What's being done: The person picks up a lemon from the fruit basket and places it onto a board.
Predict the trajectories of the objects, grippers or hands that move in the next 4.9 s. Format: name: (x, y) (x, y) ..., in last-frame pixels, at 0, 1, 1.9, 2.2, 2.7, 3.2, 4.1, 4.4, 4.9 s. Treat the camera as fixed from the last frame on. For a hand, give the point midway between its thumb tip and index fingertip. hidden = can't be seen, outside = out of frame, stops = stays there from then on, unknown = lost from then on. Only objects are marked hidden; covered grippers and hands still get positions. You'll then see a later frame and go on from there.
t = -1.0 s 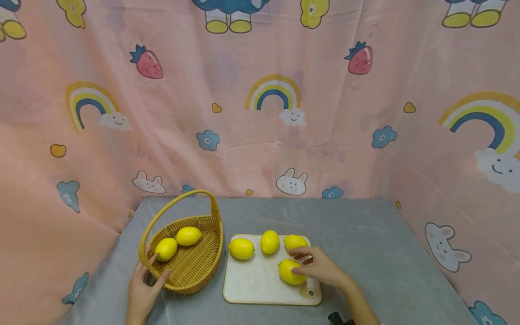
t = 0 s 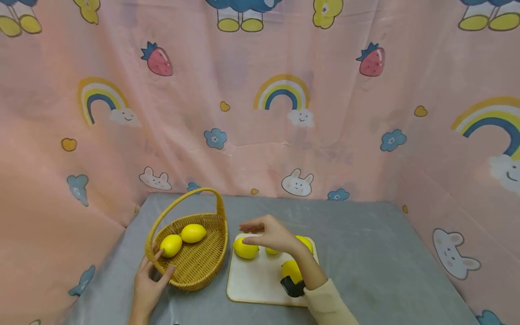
yellow lemon: (193, 233) (193, 233) (192, 233) (192, 234) (190, 239) (196, 249) (197, 253) (195, 253) (204, 248)
right hand: (248, 232) (207, 228) (205, 237) (200, 239) (195, 243) (201, 250) (203, 252) (203, 251) (210, 243)

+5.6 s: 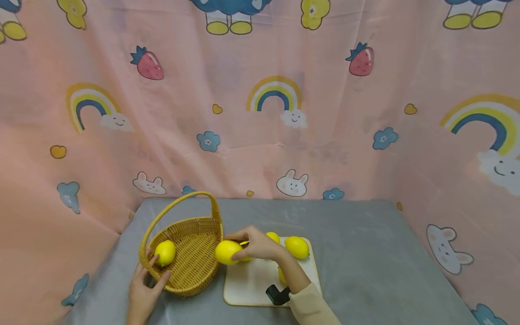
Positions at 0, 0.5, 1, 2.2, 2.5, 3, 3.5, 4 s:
yellow lemon: (228, 253) (248, 260) (255, 266) (261, 273) stops
right hand: (234, 247) (254, 254) (259, 262) (265, 271) (265, 271) (265, 269) (259, 258) (242, 251)

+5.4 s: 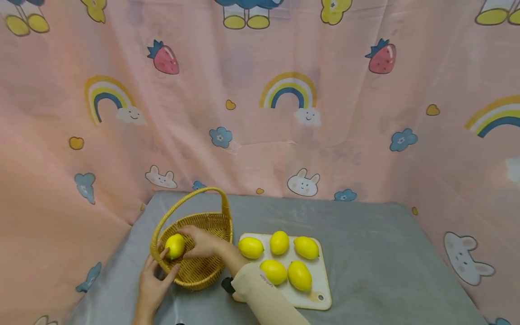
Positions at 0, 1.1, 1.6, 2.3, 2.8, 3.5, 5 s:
yellow lemon: (175, 246) (174, 254) (180, 263) (190, 259) (193, 259) (194, 251) (233, 235)
right hand: (189, 243) (184, 253) (184, 263) (195, 261) (196, 261) (195, 250) (235, 232)

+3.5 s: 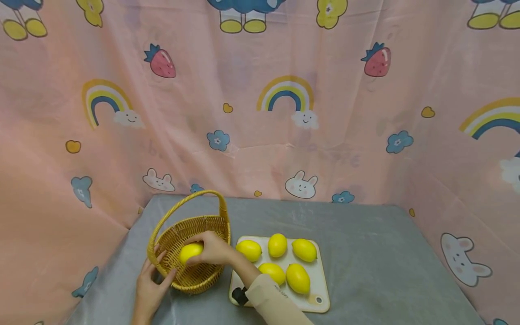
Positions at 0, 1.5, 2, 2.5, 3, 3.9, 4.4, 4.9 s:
yellow lemon: (192, 254) (231, 238) (234, 241) (236, 245) (246, 249) (281, 251) (297, 252) (307, 257)
right hand: (193, 253) (232, 234) (236, 236) (237, 242) (247, 246) (282, 247) (298, 246) (309, 252)

